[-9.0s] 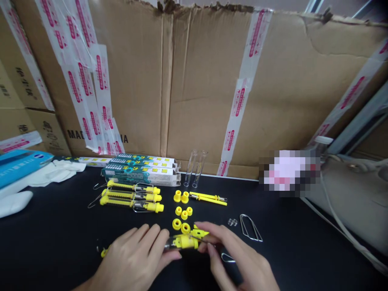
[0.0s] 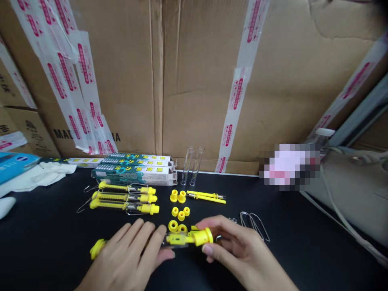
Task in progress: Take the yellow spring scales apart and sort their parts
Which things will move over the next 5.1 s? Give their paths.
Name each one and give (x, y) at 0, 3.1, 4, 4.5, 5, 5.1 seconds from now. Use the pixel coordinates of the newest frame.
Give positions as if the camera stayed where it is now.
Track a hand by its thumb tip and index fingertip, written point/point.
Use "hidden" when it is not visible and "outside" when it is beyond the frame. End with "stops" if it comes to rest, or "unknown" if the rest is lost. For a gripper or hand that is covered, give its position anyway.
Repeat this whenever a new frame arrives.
yellow spring scale with inner rod and spring: (149, 242) (136, 244) stops
yellow end cap: (203, 237) hidden (269, 243) (249, 195) (211, 206) (204, 212)
clear plastic tube: (169, 239) (165, 235) (163, 233) (164, 235) stops
left hand: (166, 246)/(163, 231) (159, 240)/(162, 228) (157, 238)/(161, 230) (154, 237)/(161, 231) (159, 239)/(163, 230) (158, 240)/(163, 231)

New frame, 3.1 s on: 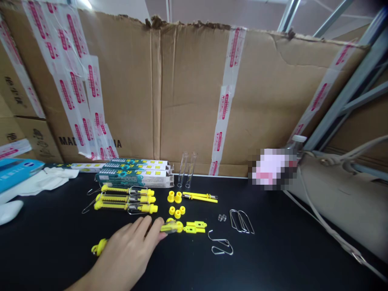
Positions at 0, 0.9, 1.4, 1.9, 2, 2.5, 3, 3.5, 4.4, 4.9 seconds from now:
yellow spring scale with inner rod and spring: (138, 237) (134, 237) (135, 238) (136, 238) (136, 238) (137, 236) (158, 234) (174, 222) (172, 224) (158, 207)
yellow end cap: hidden (252, 233) (234, 192) (203, 204) (197, 209) (186, 197) stops
clear plastic tube: (164, 229) (162, 228) (163, 230) (163, 229) (163, 230) (162, 228) (166, 233) (184, 220) (188, 222) (223, 169)
left hand: (159, 232)/(161, 224) (157, 231)/(160, 226) (154, 231)/(160, 227) (158, 231)/(161, 226) (158, 232)/(162, 226) (159, 233)/(162, 223) (164, 238)/(165, 219) (152, 223)/(155, 239) (151, 211)/(145, 238) (150, 197)/(140, 227)

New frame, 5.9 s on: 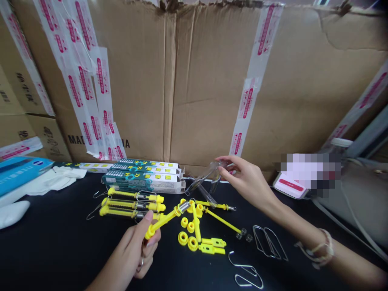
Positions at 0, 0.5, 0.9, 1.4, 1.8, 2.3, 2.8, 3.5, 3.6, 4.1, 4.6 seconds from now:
yellow spring scale with inner rod and spring: (168, 218) (168, 219) (168, 219) (169, 220) (171, 223) (172, 225) (172, 227) (168, 220) (169, 221) stops
clear plastic tube: (205, 178) (209, 180) (208, 183) (209, 183) (209, 182) (204, 191) (207, 193) (207, 193) (207, 193) (209, 194) (227, 193)
clear plastic tube: (215, 179) (217, 179) (217, 180) (215, 178) (213, 178) (206, 177) (212, 182) (217, 186) (216, 186) (215, 185) (222, 184)
left hand: (163, 206)/(148, 243) (163, 207)/(148, 243) (162, 207)/(148, 243) (163, 209)/(149, 245) (160, 212)/(149, 246) (162, 218)/(148, 249) (165, 217)/(150, 249) (158, 212)/(149, 243) stops
right hand: (218, 167)/(215, 162) (219, 177)/(217, 162) (223, 184)/(210, 170) (221, 185)/(210, 183) (222, 182)/(212, 180) (221, 175)/(217, 173) (221, 193)/(207, 179) (218, 188)/(217, 183) (221, 187)/(218, 185) (218, 188)/(202, 191) (221, 187)/(215, 187)

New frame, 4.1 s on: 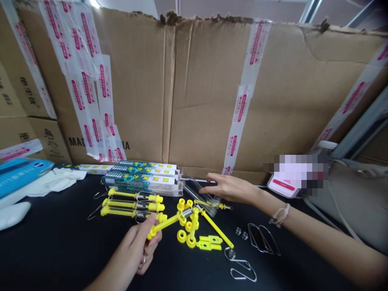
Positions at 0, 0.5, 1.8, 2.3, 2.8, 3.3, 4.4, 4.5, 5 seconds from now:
clear plastic tube: (207, 195) (224, 193) (214, 168) (200, 173) (199, 176) stops
clear plastic tube: (199, 200) (199, 200) (206, 168) (192, 174) stops
clear plastic tube: (213, 185) (219, 184) (223, 167) (208, 172) (208, 175) stops
right hand: (216, 189)/(200, 191) (218, 187)/(212, 187) (209, 157)/(208, 158) (194, 160)/(194, 157) (192, 165)/(192, 162) (194, 171)/(191, 167) (189, 184)/(186, 181) (190, 184)/(187, 182) (191, 189)/(186, 179)

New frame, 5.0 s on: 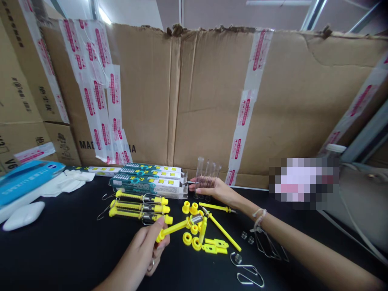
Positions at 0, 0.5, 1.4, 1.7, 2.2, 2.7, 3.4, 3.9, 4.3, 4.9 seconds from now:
yellow rod with metal spring: (223, 231) (223, 231) (223, 231) (223, 231) (223, 231) (223, 231) (223, 231) (223, 231) (223, 231) (220, 220)
left hand: (167, 215)/(159, 247) (168, 215)/(158, 247) (173, 213)/(157, 246) (170, 214)/(157, 244) (166, 213)/(156, 245) (170, 215)/(158, 245) (166, 212)/(157, 244) (169, 212)/(156, 245) (174, 213)/(158, 244) (170, 211)/(156, 243)
right hand: (196, 192)/(191, 182) (195, 192)/(190, 183) (207, 201)/(201, 179) (219, 205)/(212, 182) (202, 196)/(201, 186) (203, 191)/(202, 189) (206, 193)/(204, 190) (215, 201)/(215, 193) (226, 208)/(227, 205) (220, 222)/(221, 224)

